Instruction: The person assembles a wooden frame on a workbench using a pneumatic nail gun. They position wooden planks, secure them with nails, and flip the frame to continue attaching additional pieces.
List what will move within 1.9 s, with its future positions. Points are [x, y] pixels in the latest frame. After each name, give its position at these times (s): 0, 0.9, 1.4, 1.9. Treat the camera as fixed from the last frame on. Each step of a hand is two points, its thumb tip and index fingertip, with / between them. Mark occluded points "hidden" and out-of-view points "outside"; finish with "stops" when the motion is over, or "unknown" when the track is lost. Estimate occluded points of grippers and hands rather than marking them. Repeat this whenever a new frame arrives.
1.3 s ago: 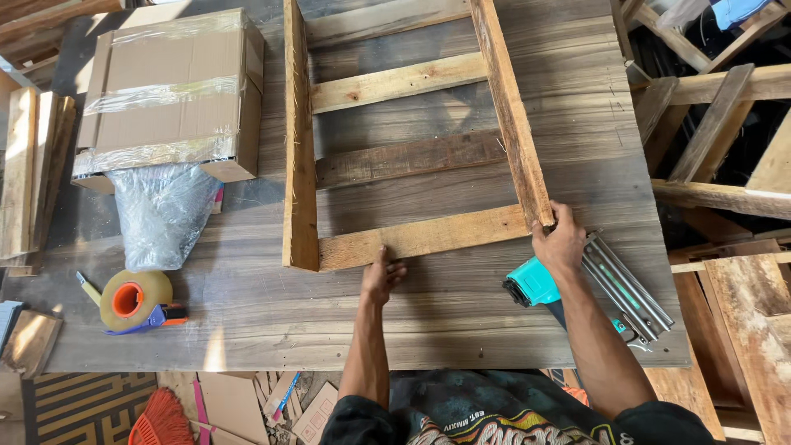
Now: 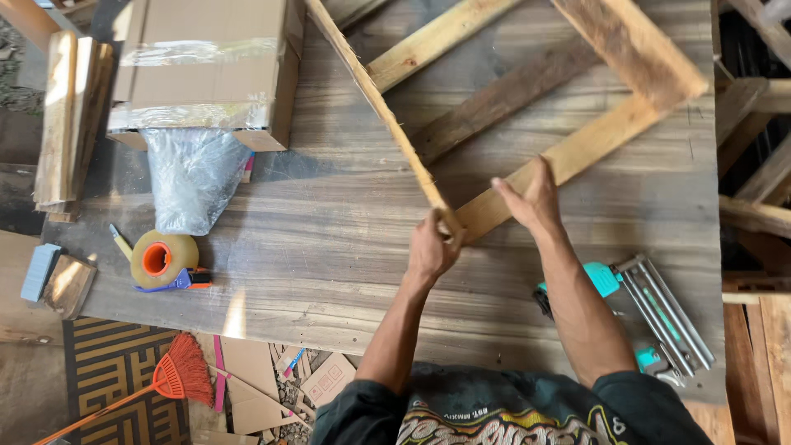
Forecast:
wooden slatted frame: [476, 77] [515, 70] [525, 76] [478, 105]
left hand: [458, 232]/[443, 218] [463, 165]/[455, 129] [484, 174]/[467, 144] [490, 222]/[479, 187]
right hand: [488, 188]/[534, 156] [580, 231]/[590, 203] [487, 218]/[545, 190] [544, 192]/[606, 182]

